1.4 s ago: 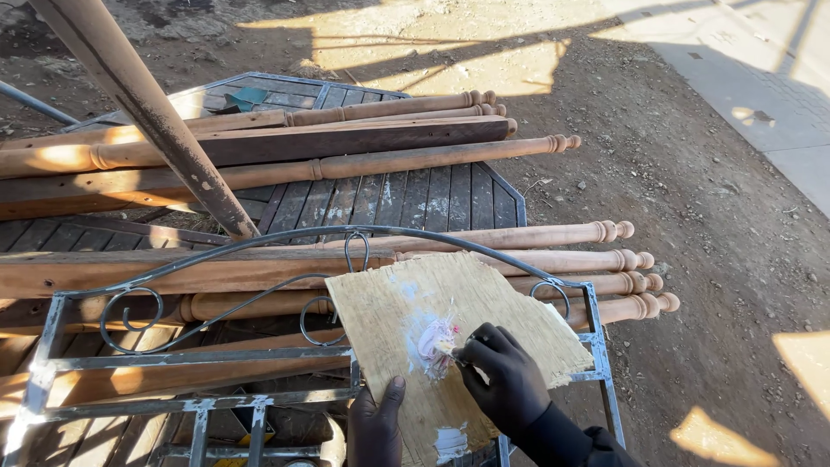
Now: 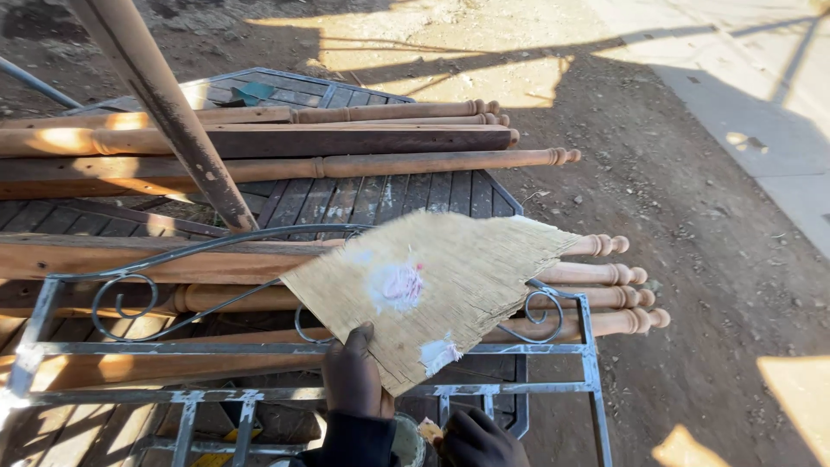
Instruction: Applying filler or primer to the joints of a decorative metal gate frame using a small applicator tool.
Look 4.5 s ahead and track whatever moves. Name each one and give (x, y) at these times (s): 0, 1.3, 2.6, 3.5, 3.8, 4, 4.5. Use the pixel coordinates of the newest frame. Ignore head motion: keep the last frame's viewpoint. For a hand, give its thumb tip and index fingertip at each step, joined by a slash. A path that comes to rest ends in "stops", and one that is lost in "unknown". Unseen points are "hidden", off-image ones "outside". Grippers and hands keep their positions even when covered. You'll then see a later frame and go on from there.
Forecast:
plywood mixing board with filler: (415, 288) (384, 274) (385, 282) (389, 301) (399, 307) (413, 309) (423, 315)
small flat filler applicator: (431, 433) (470, 374) (482, 372) (439, 411) (460, 339) (453, 313) (435, 343)
left hand: (370, 329)/(377, 320) (353, 329)/(347, 304) (355, 351)/(356, 330) (368, 358)/(366, 344) (381, 364)/(378, 347) (395, 371)/(391, 359) (401, 381)/(398, 369)
right hand: (442, 431)/(455, 440) (480, 382)/(486, 379) (499, 365)/(497, 368) (449, 399)/(450, 401) (465, 352)/(468, 350) (461, 330)/(459, 329) (455, 343)/(452, 346)

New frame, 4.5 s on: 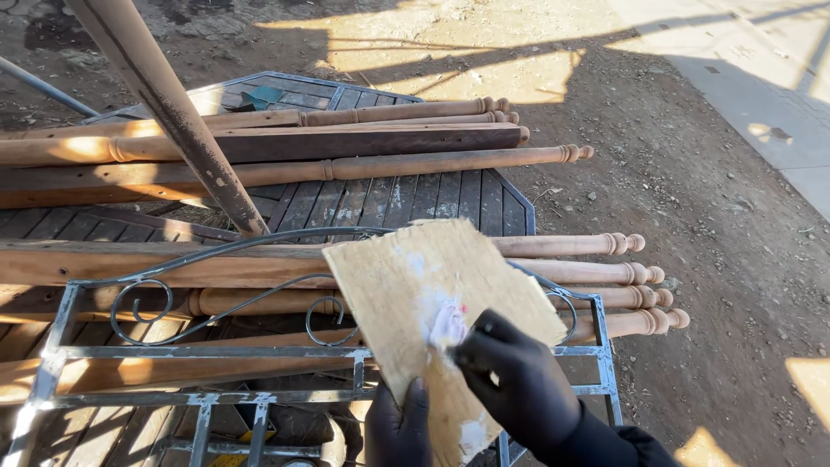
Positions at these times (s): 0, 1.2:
small flat filler applicator: (453, 348) (491, 332)
right hand: (473, 347)/(470, 351) (504, 379)/(477, 343)

